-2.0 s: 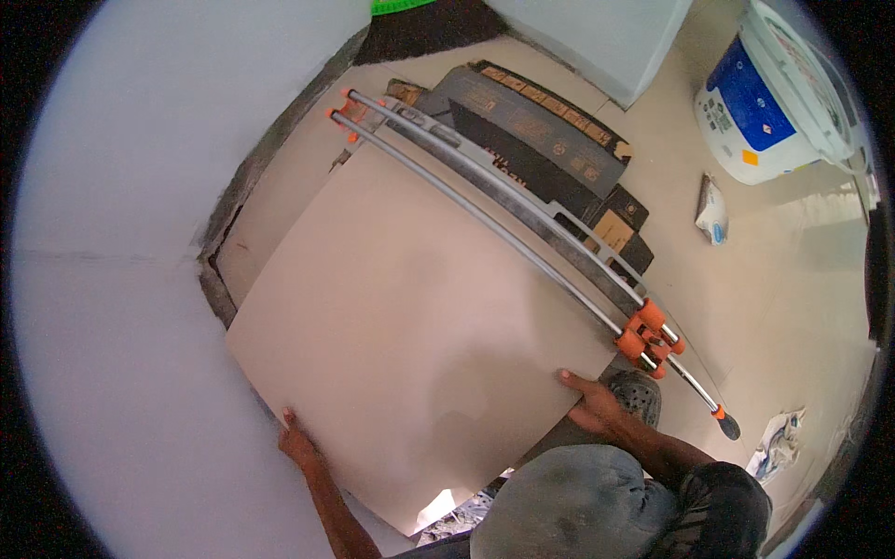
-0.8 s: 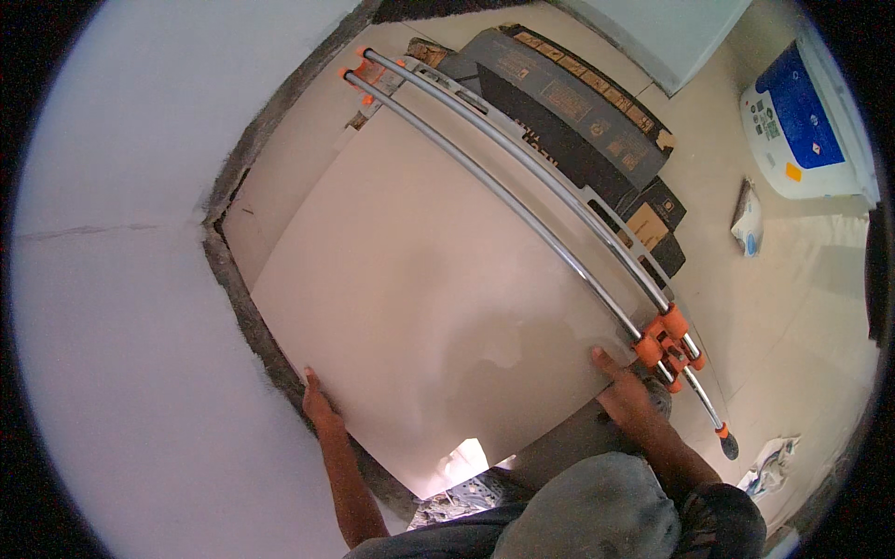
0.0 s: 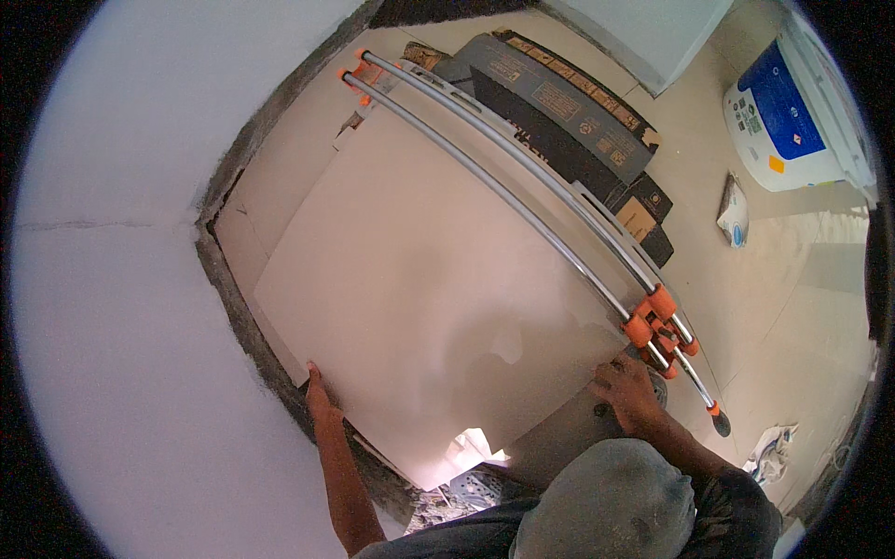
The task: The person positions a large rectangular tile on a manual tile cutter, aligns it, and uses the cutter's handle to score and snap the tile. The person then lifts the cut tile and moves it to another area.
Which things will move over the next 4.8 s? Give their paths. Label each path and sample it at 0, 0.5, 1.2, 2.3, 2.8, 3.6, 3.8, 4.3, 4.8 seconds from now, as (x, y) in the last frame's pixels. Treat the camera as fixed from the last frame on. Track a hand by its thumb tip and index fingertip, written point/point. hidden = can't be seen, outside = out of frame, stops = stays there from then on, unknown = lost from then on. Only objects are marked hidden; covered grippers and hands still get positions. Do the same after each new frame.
large beige tile: (436, 286) (437, 281) (430, 282) (426, 295) (427, 298) (418, 308) (411, 313) (398, 320) (425, 303)
left hand: (310, 364)/(324, 361) (313, 362)/(326, 368) (327, 363)/(338, 366) (347, 369)/(356, 379) (333, 375)/(342, 396) (305, 390)/(322, 413) (307, 394)/(326, 418) (287, 399)/(304, 417) (300, 381)/(308, 395)
right hand: (600, 394)/(596, 379) (588, 383)/(591, 371) (599, 382)/(589, 374) (591, 352)/(589, 352) (585, 363)/(588, 373) (580, 351)/(567, 350) (586, 347)/(568, 341) (562, 351)/(567, 332) (537, 377)/(545, 351)

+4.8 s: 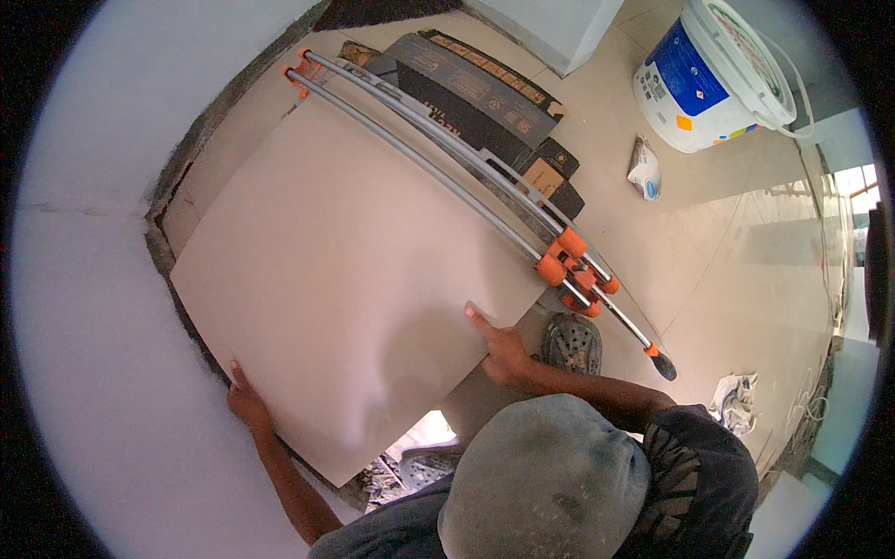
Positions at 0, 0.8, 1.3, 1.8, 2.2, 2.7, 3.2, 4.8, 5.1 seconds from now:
large beige tile: (352, 277) (337, 301) (326, 319) (318, 333) (310, 335) (246, 404) (223, 277) (408, 96) (399, 108)
left hand: (241, 364)/(251, 383) (219, 404)/(238, 433) (179, 413)/(179, 426) (179, 435)/(172, 420) (173, 439)/(166, 437) (153, 552)/(148, 552) unknown
right hand: (464, 340)/(470, 317) (487, 373)/(475, 329) (477, 350)/(461, 344) (525, 306)/(503, 309) (505, 296)/(482, 303) (435, 309)/(415, 315) (497, 182)/(456, 186) (559, 171)/(531, 177) (553, 183)/(526, 191)

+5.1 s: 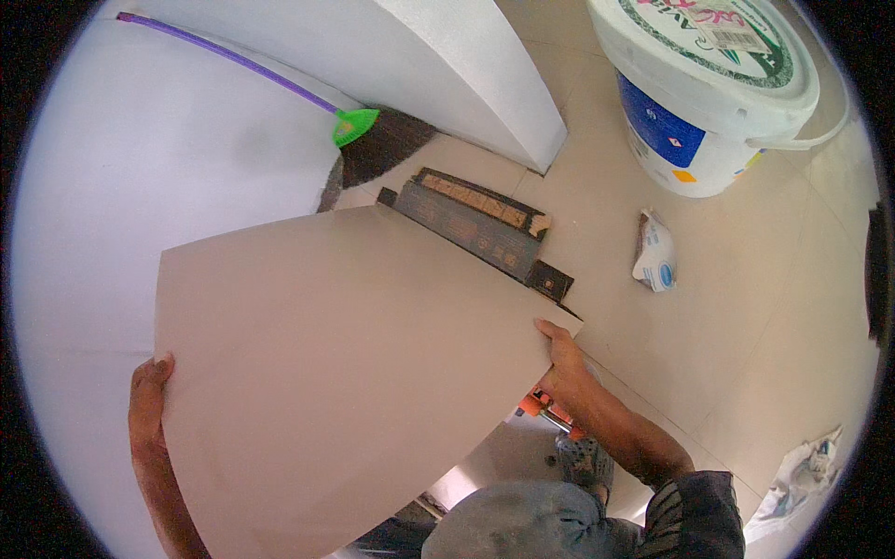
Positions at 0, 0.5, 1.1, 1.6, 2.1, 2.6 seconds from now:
large beige tile: (336, 370) (328, 372) (371, 275) (319, 309) (356, 268) (350, 240)
wide beige tile offcut: hidden hidden (399, 388) (399, 388) (407, 360) (413, 351)
left hand: (166, 352)/(177, 359) (152, 332)/(162, 334) (159, 222)/(180, 231) (230, 282)/(264, 277) (458, 373)/(429, 381) (438, 362)/(431, 372)
right hand: (534, 319)/(522, 324) (536, 328)/(521, 327) (502, 466)/(529, 427) (166, 344)/(98, 201) unknown

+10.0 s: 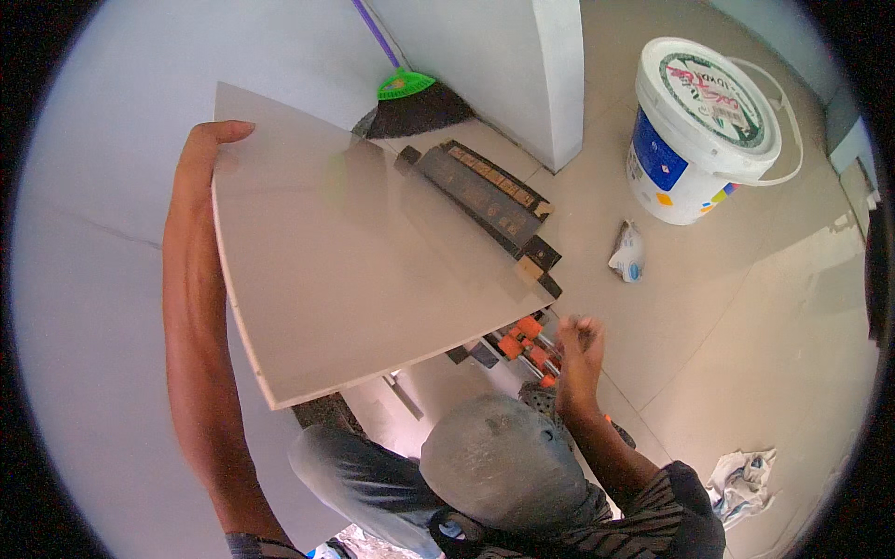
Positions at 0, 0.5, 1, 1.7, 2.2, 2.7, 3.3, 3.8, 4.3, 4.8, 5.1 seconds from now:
large beige tile: (357, 252) (350, 259) (340, 286) (267, 413) (255, 438) (271, 415) (297, 393) (301, 398) (308, 395) (319, 378) (314, 370)
left hand: (241, 121)/(245, 126) (245, 115)/(254, 119) (212, 221)/(221, 211) (148, 404)/(155, 394) (138, 424)/(142, 413) (166, 415)/(170, 393) (205, 395)/(206, 400) (217, 395)/(219, 396) (218, 389)/(227, 378) (231, 394)/(234, 402) (230, 393)/(230, 402)
right hand: (558, 324)/(557, 324) (538, 291)/(488, 290) (490, 322)/(476, 318) (395, 364)/(389, 353) (360, 414)/(347, 397) (375, 395)/(366, 384) (408, 383)/(405, 374) (415, 385)/(415, 380) (439, 363)/(436, 354) (447, 339)/(439, 342) (429, 347)/(431, 348)

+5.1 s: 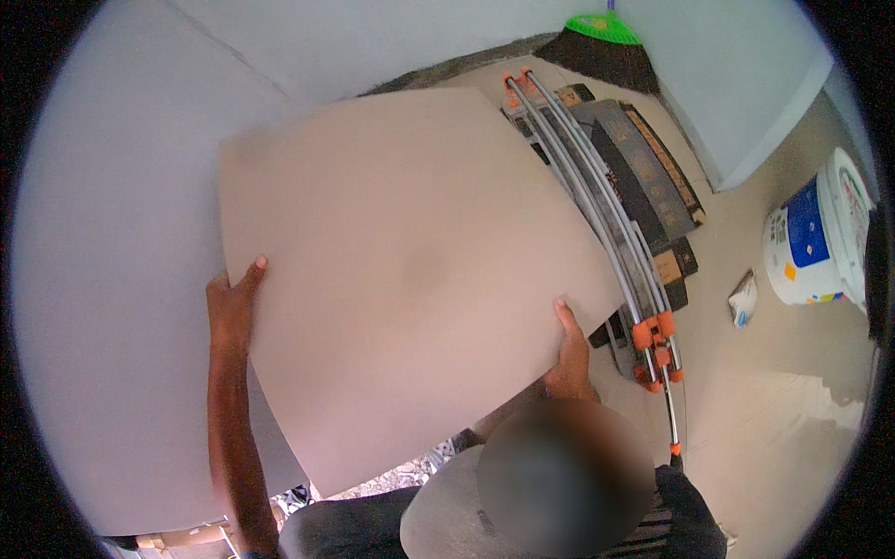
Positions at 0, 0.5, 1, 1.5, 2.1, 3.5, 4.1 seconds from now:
large beige tile: (408, 273) (414, 284) (422, 295) (435, 289) (464, 282) (477, 268) (480, 263)
left hand: (266, 259)/(254, 272) (265, 259)/(257, 269) (282, 269)/(280, 273) (303, 267)/(298, 269) (325, 284)/(318, 298) (355, 286)/(344, 302) (361, 285)/(353, 296)
right hand: (561, 303)/(546, 304) (561, 317)/(551, 314) (570, 337)/(563, 328) (567, 332)/(557, 329) (581, 339)/(559, 334) (603, 333)/(585, 338) (598, 337)/(583, 336)

